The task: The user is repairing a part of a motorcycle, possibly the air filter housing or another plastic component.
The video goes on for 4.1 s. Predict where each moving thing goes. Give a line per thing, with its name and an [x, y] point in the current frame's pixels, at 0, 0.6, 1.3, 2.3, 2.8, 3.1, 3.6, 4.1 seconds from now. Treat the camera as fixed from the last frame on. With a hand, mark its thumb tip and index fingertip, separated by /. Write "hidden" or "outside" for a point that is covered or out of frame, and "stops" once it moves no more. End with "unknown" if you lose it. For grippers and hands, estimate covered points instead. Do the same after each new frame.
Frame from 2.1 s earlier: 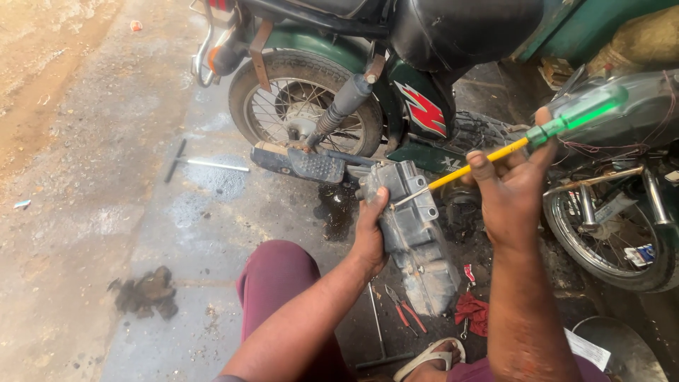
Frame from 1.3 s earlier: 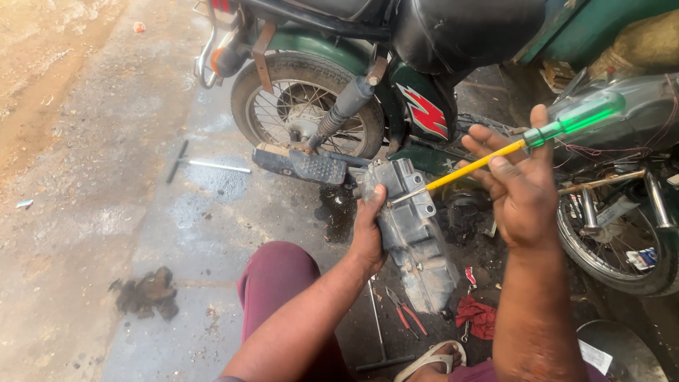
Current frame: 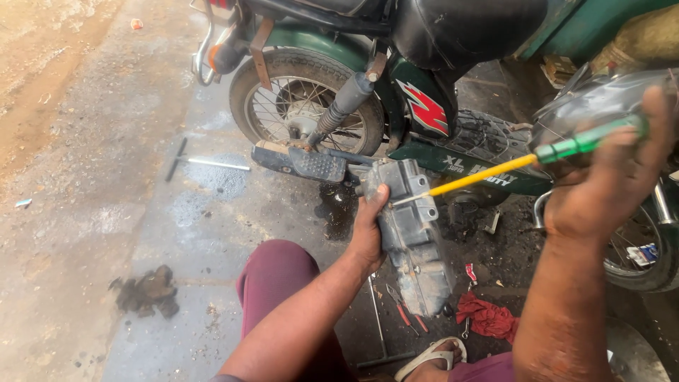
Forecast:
grey plastic air filter housing: [410, 236] [407, 234] [407, 235] [380, 206] [383, 208] [384, 207] stops
yellow screwdriver with green handle: [515, 164] [509, 165] [510, 164] [571, 239] [575, 240] [569, 235] [550, 216] [546, 211]
left hand: [379, 188]/[386, 182] [376, 187]/[387, 182] [378, 189]/[389, 183] [328, 167]/[358, 157] [332, 168]/[357, 156] [335, 168]/[358, 156] [341, 168]/[361, 156] [342, 167]/[363, 155]
right hand: [614, 143]/[650, 106] [621, 126]/[620, 98] [627, 127]/[632, 95] [656, 217]/[638, 221] [658, 216]/[636, 215] [636, 215]/[623, 210] [651, 162]/[626, 159] [653, 165]/[629, 156]

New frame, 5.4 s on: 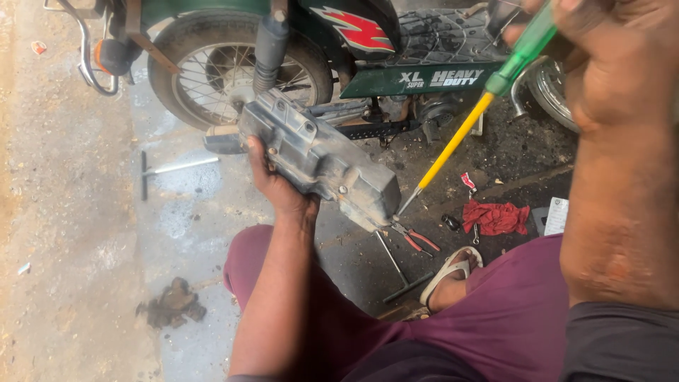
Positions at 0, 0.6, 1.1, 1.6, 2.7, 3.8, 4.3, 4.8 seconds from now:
grey plastic air filter housing: [321, 160] [322, 161] [324, 162] [322, 163] [318, 163] [309, 202] [314, 204] [323, 188]
yellow screwdriver with green handle: [477, 109] [479, 113] [476, 114] [477, 119] [476, 125] hidden [494, 186] [488, 172]
left hand: [249, 143]/[278, 118] [249, 142]/[277, 116] [253, 143]/[279, 120] [250, 145]/[275, 118] [251, 145]/[272, 120] [237, 185]/[295, 127] [241, 187]/[300, 129] [288, 195]/[311, 148]
right hand: outside/[559, 8] [568, 16]/[564, 27] [558, 8]/[546, 5] [543, 23]/[537, 14] [531, 39]/[527, 26] unknown

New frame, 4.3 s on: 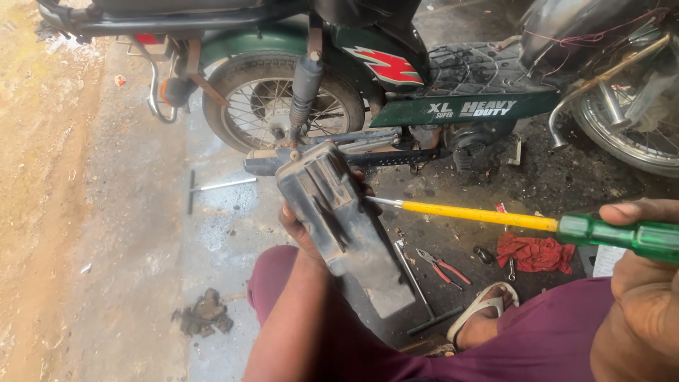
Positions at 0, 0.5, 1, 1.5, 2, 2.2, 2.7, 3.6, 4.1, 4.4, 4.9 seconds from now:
grey plastic air filter housing: [345, 227] [354, 213] [358, 223] [363, 221] [364, 221] [365, 224] [367, 223] [369, 223] [364, 230] [371, 234] [371, 236]
yellow screwdriver with green handle: [525, 222] [518, 207] [499, 204] [497, 206] [490, 217] [496, 215] [495, 218] [497, 214] [489, 224] [481, 232] [497, 225]
left hand: [281, 207]/[336, 158] [322, 217]/[345, 174] [337, 240]/[334, 148] [344, 242]/[338, 151] [350, 243]/[343, 153] [352, 244]/[343, 153] [353, 242]/[345, 153] [361, 249]/[348, 158] [362, 253]/[350, 162] [358, 266]/[354, 170] [361, 254]/[357, 164]
right hand: outside/[646, 245] [592, 231]/[601, 204] [547, 218]/[547, 199] [534, 229]/[540, 207] [523, 226]/[531, 208] [528, 220]/[530, 208] [527, 225]/[537, 215] [527, 238]/[530, 216] [525, 232]/[530, 219] [528, 236]/[534, 218] [530, 243]/[531, 234]

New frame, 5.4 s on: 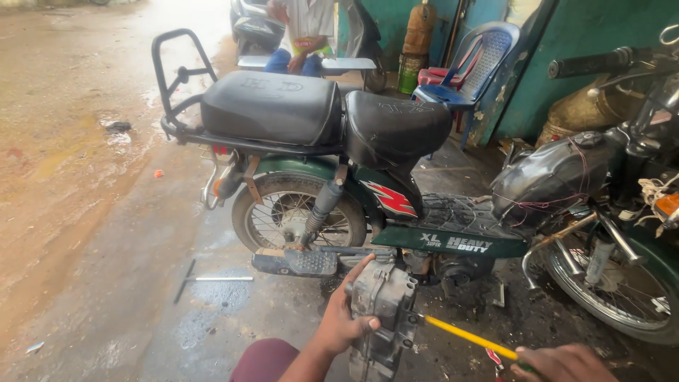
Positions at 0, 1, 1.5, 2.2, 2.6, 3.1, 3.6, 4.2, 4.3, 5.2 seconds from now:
yellow screwdriver with green handle: [493, 346] [521, 339] [511, 340] [507, 332] [513, 328] [499, 298] [495, 309] [490, 292] [488, 288] [487, 278]
left hand: [379, 327]/[371, 259] [368, 328]/[368, 259] [373, 330]/[370, 260] [377, 323]/[373, 261] [381, 322]/[372, 259] [374, 317]/[362, 254] [371, 317]/[362, 254] [370, 316]/[362, 257] [370, 313]/[361, 257] [371, 308]/[360, 254]
right hand: outside/[520, 359] [557, 372]/[560, 343] [550, 376]/[549, 347] [550, 373]/[545, 339] [557, 369]/[560, 331] [532, 330]/[545, 299] [545, 336]/[542, 303] [542, 323]/[536, 293] [537, 317]/[530, 281] [533, 306]/[530, 271]

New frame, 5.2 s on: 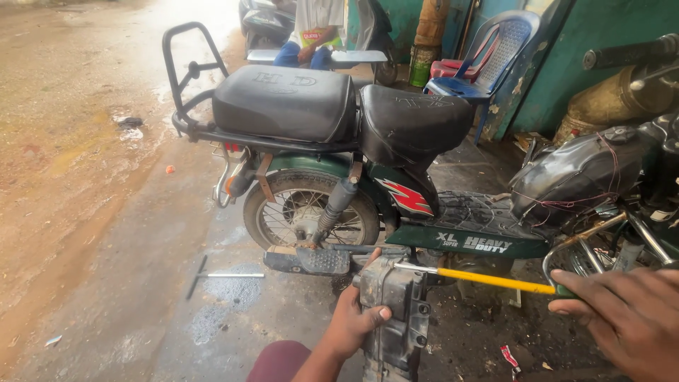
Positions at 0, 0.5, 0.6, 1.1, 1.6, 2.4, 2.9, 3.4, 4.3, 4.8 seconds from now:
grey plastic air filter housing: [395, 320] [399, 321] [400, 323] [386, 320] [383, 323] [376, 319] stops
yellow screwdriver with green handle: [511, 283] [515, 287] [517, 291] [521, 304] [498, 320] [498, 357] [484, 345] [482, 335] [475, 332] [473, 339]
left hand: [390, 310]/[377, 253] [396, 311]/[382, 256] [399, 317]/[384, 257] [364, 281]/[370, 266] [356, 271]/[376, 273] [345, 268]/[364, 269] [350, 269]/[361, 270] [351, 267]/[359, 271] [354, 265]/[359, 263] [356, 266]/[361, 262]
right hand: [561, 315]/[559, 277] [583, 319]/[566, 291] [570, 321]/[564, 289] [563, 336]/[560, 300] [548, 348]/[539, 317] [553, 380]/[534, 348] [525, 366]/[509, 324] [505, 355]/[505, 331] [473, 337]/[473, 322] [469, 344]/[475, 334]

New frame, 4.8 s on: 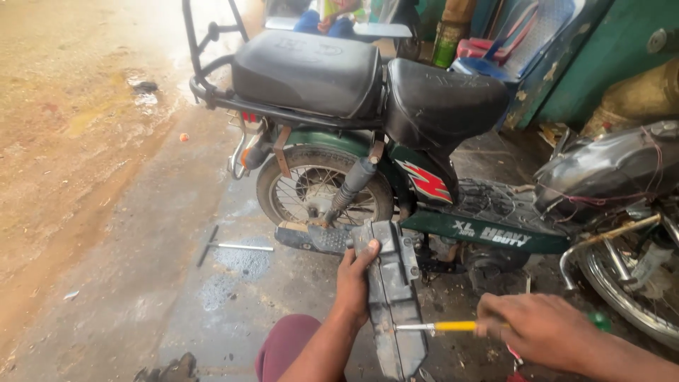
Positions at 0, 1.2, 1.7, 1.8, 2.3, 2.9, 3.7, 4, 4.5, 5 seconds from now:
grey plastic air filter housing: [390, 299] [390, 299] [357, 266] [343, 258] [327, 274] [377, 352] [386, 364] [393, 358] [390, 349] [402, 328]
yellow screwdriver with green handle: [488, 325] [490, 318] [502, 312] [546, 295] outside outside outside outside outside [480, 366]
left hand: [372, 245]/[376, 241] [368, 249]/[371, 245] [320, 249]/[329, 225] [291, 247]/[322, 219] [275, 263]/[308, 217] [375, 378]/[315, 316] outside/[316, 361] outside/[325, 359] [338, 380]/[335, 351] [365, 342]/[372, 335]
right hand: [484, 329]/[490, 319] [486, 332]/[469, 306] [518, 324]/[512, 315] [538, 321]/[533, 321] outside outside outside outside outside outside/[537, 374]

